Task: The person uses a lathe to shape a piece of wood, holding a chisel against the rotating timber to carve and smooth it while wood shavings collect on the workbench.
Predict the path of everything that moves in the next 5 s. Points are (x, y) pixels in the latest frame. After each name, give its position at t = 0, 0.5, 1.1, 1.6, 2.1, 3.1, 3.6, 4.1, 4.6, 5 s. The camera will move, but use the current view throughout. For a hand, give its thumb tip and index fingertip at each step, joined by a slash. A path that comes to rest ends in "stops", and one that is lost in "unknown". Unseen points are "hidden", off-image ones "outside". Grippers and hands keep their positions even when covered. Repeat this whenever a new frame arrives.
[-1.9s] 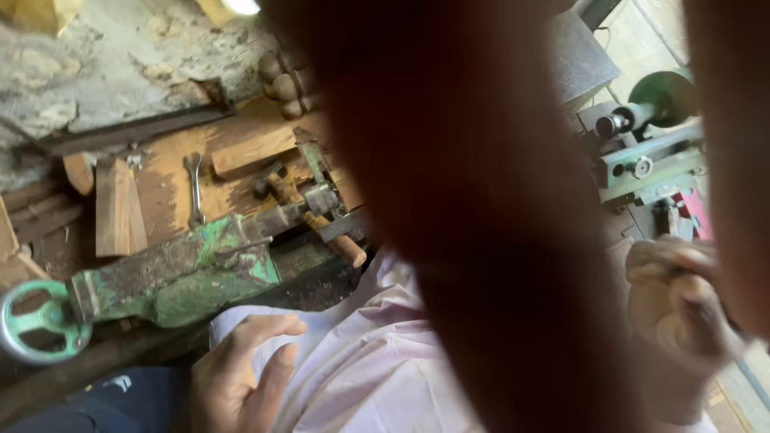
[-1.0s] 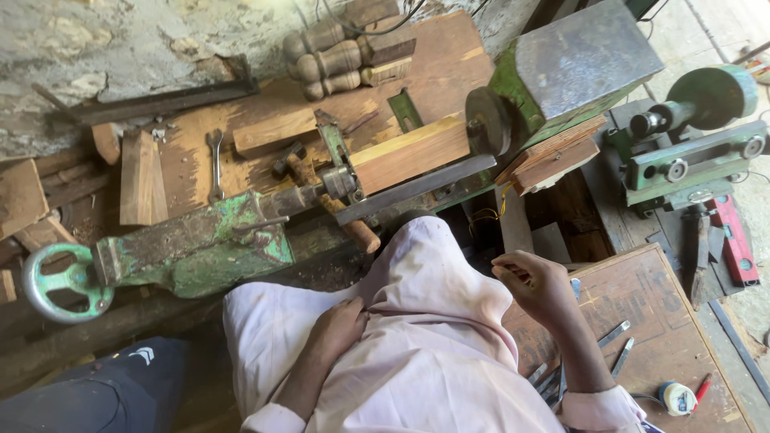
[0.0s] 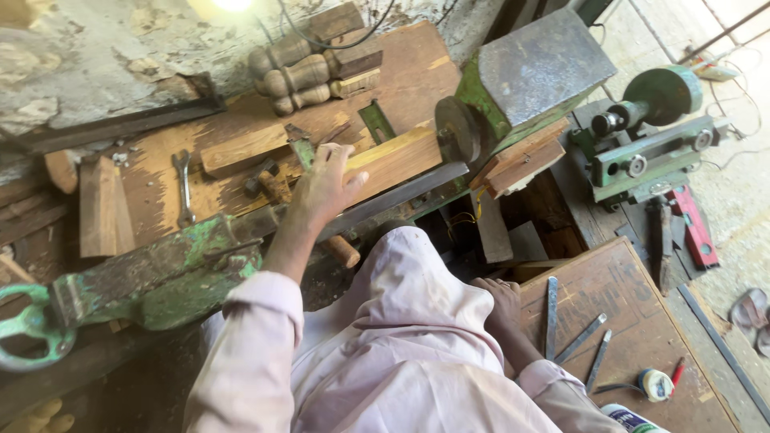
flat steel chisel: (551, 320) (551, 320) (551, 320) (551, 320) (551, 320) (551, 320) (551, 320) (578, 317) (575, 323) (637, 317)
left hand: (365, 173)/(346, 149) (373, 185)/(342, 163) (360, 174)/(344, 172) (345, 169)/(329, 176) (330, 175)/(319, 185) (329, 172)/(319, 179) (324, 172)/(317, 182) (322, 169)/(317, 180) (313, 206)/(305, 194) (450, 325)/(451, 297)
right hand: (470, 295)/(471, 288) (465, 296)/(467, 290) (472, 306)/(477, 305) (471, 308)/(475, 305) (471, 304)/(475, 304) (469, 304)/(475, 301) (468, 303)/(474, 302) (531, 301)/(535, 295) (539, 325)/(552, 312) (514, 299)/(510, 275)

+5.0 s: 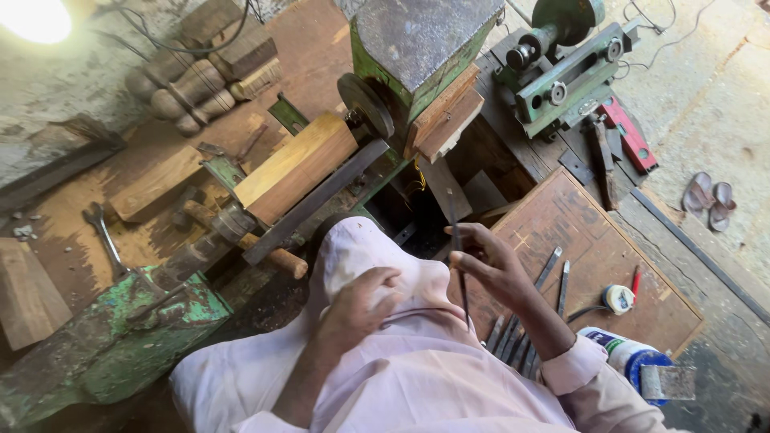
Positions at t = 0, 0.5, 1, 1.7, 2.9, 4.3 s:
flat steel chisel: (461, 274) (398, 245) (276, 298) (314, 311) (374, 282) (383, 209)
left hand: (398, 296)/(395, 268) (401, 279)/(405, 255) (290, 319)/(292, 319) (313, 327)/(299, 334) (311, 281)/(301, 270) (365, 191)/(362, 179)
right hand: (453, 255)/(448, 232) (396, 251)/(387, 237) (451, 157)/(451, 161) (450, 133)/(448, 132) (391, 297)/(375, 281) (394, 220)/(382, 229)

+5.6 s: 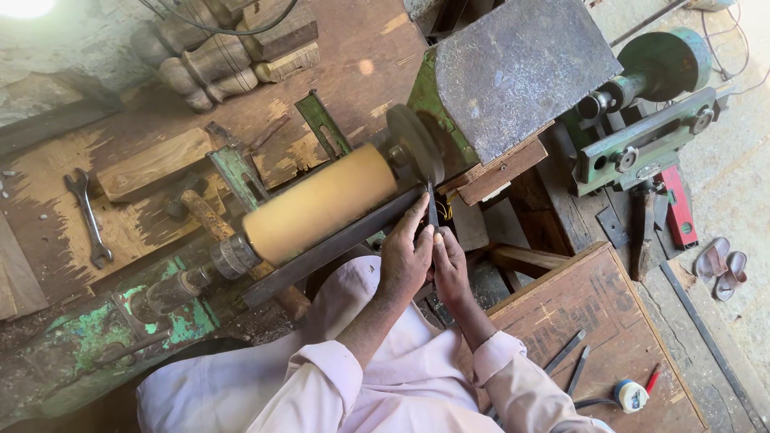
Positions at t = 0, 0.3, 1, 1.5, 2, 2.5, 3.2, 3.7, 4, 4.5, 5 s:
left hand: (428, 228)/(424, 193) (429, 227)/(425, 193) (427, 228)/(425, 193) (426, 229)/(425, 193) (427, 230)/(427, 195) (425, 226)/(425, 193) (424, 240)/(421, 216) (426, 232)/(422, 207) (422, 228)/(415, 195) stops
right hand: (437, 235)/(427, 247) (438, 235)/(426, 244) (436, 236)/(424, 245) (435, 237)/(424, 245) (436, 238)/(424, 246) (434, 237)/(422, 246) (433, 261)/(423, 244) (425, 255)/(419, 241) (420, 245)/(418, 234) stops

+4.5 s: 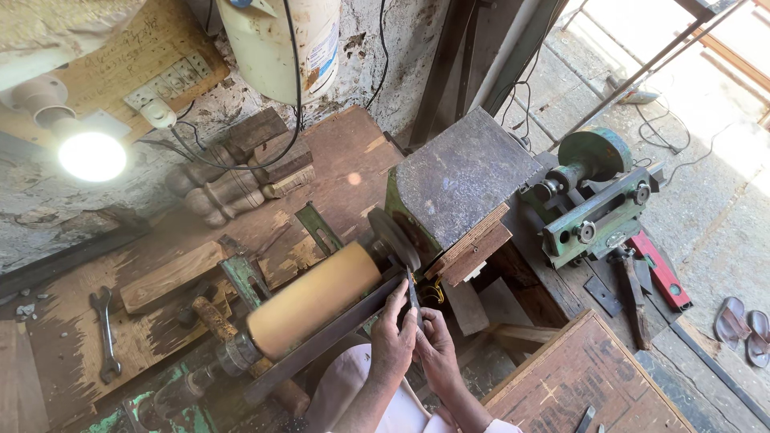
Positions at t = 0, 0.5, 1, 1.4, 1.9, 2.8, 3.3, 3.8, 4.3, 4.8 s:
flat steel chisel: (416, 308) (417, 307) (416, 307) (417, 307) (418, 310) (416, 312) (436, 348) (449, 369) (455, 369) (449, 362)
left hand: (411, 310)/(405, 281) (411, 313)/(405, 281) (412, 312)/(405, 281) (411, 314)/(405, 281) (411, 313)/(406, 281) (409, 311)/(405, 287) (421, 346)/(421, 326) (436, 372)/(444, 362) (441, 372)/(452, 360) (434, 353)/(438, 344)
right hand: (414, 326)/(412, 316) (415, 326)/(414, 316) (414, 326)/(412, 315) (413, 327)/(413, 316) (415, 326)/(414, 317) (414, 333)/(415, 321) (435, 360)/(440, 343) (446, 380)/(452, 353) (453, 376)/(463, 352) (445, 375)/(445, 348)

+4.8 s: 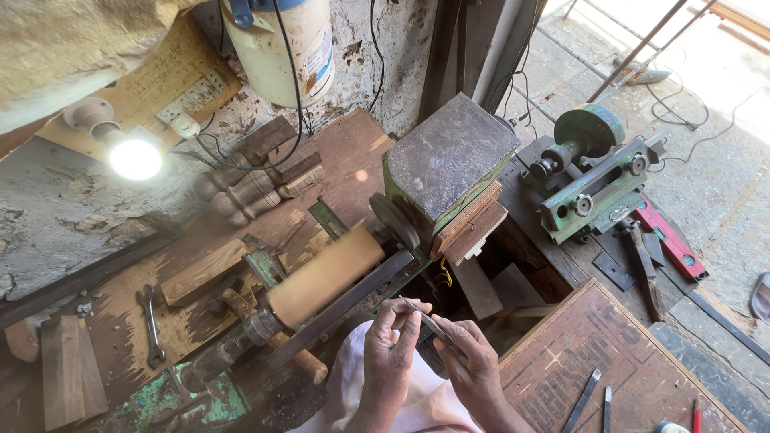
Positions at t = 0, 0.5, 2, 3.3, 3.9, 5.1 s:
flat steel chisel: (434, 327) (425, 321) (419, 284) stops
left hand: (417, 315)/(421, 308) (417, 300)/(413, 301) (412, 281)/(406, 266) stops
right hand: (435, 343)/(434, 318) (427, 339)/(421, 323) (429, 309)/(420, 303) (423, 300)/(411, 301) (422, 301)/(410, 301) (420, 308)/(418, 295)

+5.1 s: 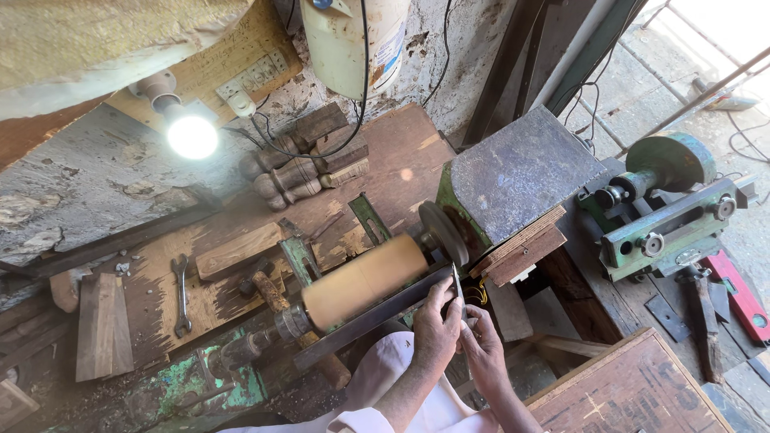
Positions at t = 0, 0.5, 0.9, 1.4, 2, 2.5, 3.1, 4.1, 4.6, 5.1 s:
flat steel chisel: (461, 301) (461, 301) (463, 301) (462, 300) (463, 302) (462, 306) (467, 352) (466, 365) (457, 318) (461, 298)
left hand: (458, 300)/(451, 277) (458, 299)/(451, 272) (459, 299)/(454, 272) (459, 300)/(454, 272) (460, 301)/(455, 274) (457, 305)/(451, 285) (453, 346)/(447, 337) (448, 354)/(450, 350) (449, 302)/(446, 302) (458, 293)/(450, 269)
right hand: (461, 324)/(459, 308) (461, 321)/(460, 306) (461, 322)/(461, 306) (460, 324)/(462, 307) (461, 326)/(464, 308) (461, 330)/(463, 313) (462, 364)/(476, 346) (465, 374)/(472, 357) (458, 346)/(464, 313) (461, 320)/(463, 295)

